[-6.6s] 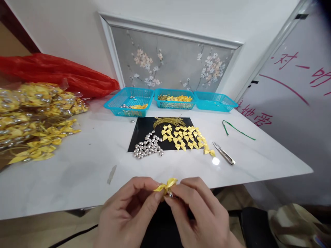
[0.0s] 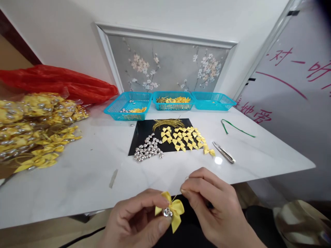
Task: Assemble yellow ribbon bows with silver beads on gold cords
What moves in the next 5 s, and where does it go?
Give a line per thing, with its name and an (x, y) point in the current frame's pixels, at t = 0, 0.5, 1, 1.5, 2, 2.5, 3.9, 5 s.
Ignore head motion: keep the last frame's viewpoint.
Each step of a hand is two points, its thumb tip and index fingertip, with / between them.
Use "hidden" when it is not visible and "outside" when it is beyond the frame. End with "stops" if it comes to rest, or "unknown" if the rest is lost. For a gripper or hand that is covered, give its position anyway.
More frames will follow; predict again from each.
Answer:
yellow ribbon bow with silver bead: hidden (171, 219) (170, 191) (170, 175) (171, 168) (168, 169) stops
gold cord: hidden hidden hidden hidden hidden hidden (179, 155) (168, 177)
sewing needle with thin yellow thread: (184, 185) hidden hidden hidden (210, 153) (195, 146) hidden hidden
right hand: (190, 188)/(181, 196) (171, 208)/(159, 209) (179, 183)/(177, 194) (183, 161)/(176, 165) (218, 138)/(214, 131) (200, 143)/(194, 145) (184, 140)/(174, 150) (168, 159)/(160, 163)

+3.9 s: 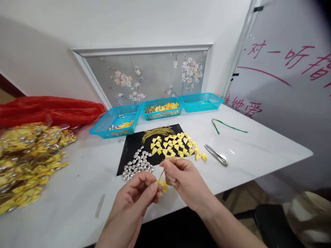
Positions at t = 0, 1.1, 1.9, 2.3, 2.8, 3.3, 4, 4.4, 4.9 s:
gold cord: (161, 176) (149, 205) (154, 215) (155, 216) (156, 215) (155, 217) outside (157, 239) (158, 227)
sewing needle with thin yellow thread: hidden hidden hidden hidden hidden hidden hidden (152, 222) (154, 215)
left hand: (161, 180)/(157, 183) (145, 208)/(145, 221) (159, 226)/(158, 222) (160, 228)/(158, 225) (158, 227)/(156, 228) (154, 223)/(151, 229) (145, 242)/(148, 226) (154, 226)/(147, 230) (155, 220)/(150, 210)
right hand: (163, 159)/(157, 169) (149, 182)/(142, 187) (160, 194)/(139, 196) (160, 195)/(141, 197) (164, 198)/(145, 192) (162, 200)/(144, 193) (156, 229)/outside (163, 214)/(149, 226) (166, 211)/(155, 219)

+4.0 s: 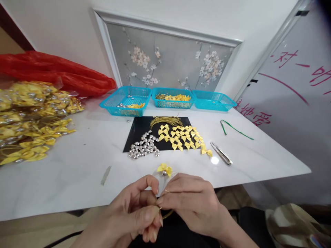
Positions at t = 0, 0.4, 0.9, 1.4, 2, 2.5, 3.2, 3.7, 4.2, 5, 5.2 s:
yellow ribbon bow with silver bead: (164, 169) (164, 169) (164, 169) (164, 169) (164, 169) (164, 169) (164, 169) (168, 166) (167, 174) (166, 180) (166, 180)
gold cord: (167, 214) (167, 208) (167, 199) (167, 201) (169, 199) (167, 202) (183, 191) (181, 189) (171, 194) (173, 202) (173, 199)
sewing needle with thin yellow thread: hidden (163, 194) (165, 189) (169, 190) (173, 177) (174, 179) (181, 179) (179, 178) hidden hidden hidden
left hand: (161, 207)/(158, 197) (165, 197)/(156, 200) (164, 193)/(159, 185) (163, 194)/(169, 198) (162, 194)/(170, 194) (161, 195)/(169, 193) (160, 162)/(160, 164) (164, 157)/(162, 165) (165, 170)/(164, 166) (167, 184)/(171, 176) (167, 184)/(170, 178)
right hand: (170, 199)/(156, 214) (174, 189)/(161, 196) (176, 187)/(164, 192) (177, 186)/(163, 185) (179, 188)/(166, 197) (174, 189)/(165, 198) (189, 175)/(183, 183) (187, 176)/(181, 182) (179, 176)/(170, 184) (178, 180)/(169, 183) (178, 180)/(170, 185)

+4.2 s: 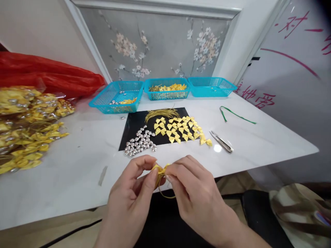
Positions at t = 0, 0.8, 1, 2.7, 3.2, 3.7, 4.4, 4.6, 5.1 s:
yellow ribbon bow with silver bead: (160, 172) (159, 179) (159, 178) (160, 166) (152, 186) (158, 183) (155, 185) (155, 185) (156, 187)
gold cord: (164, 193) (167, 201) (167, 198) (166, 178) (159, 207) (162, 206) (159, 206) (159, 208) (163, 210)
left hand: (157, 168)/(156, 164) (160, 183)/(163, 174) (161, 182)/(162, 177) (162, 169)/(152, 162) (155, 189)/(149, 179) (157, 183)/(153, 176) (157, 187)/(154, 183) (155, 186)/(154, 181) (153, 184)/(153, 183)

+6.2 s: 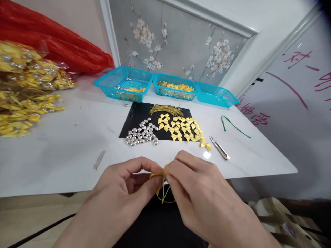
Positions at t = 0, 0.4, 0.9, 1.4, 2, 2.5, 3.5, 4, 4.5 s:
yellow ribbon bow with silver bead: (160, 178) (163, 173) (163, 174) (160, 173) (159, 173) (158, 174) (157, 184) (157, 177) (157, 162)
gold cord: (165, 195) (164, 193) (164, 195) (162, 195) (160, 196) (158, 199) (166, 204) (165, 210) (164, 194)
sewing needle with thin yellow thread: hidden hidden hidden hidden hidden hidden hidden (162, 182) (163, 171)
left hand: (169, 175)/(164, 177) (159, 175)/(156, 174) (158, 178)/(155, 179) (156, 177)/(151, 178) (158, 175)/(159, 183) (159, 178)/(159, 188) (160, 181)/(158, 185) (149, 175)/(158, 189) (148, 160)/(157, 168)
right hand: (171, 171)/(166, 187) (174, 172)/(170, 184) (171, 171)/(165, 182) (169, 173)/(164, 184) (168, 174)/(161, 183) (169, 181)/(167, 201) (170, 179)/(172, 200) (172, 183)/(173, 202) (172, 178)/(170, 189)

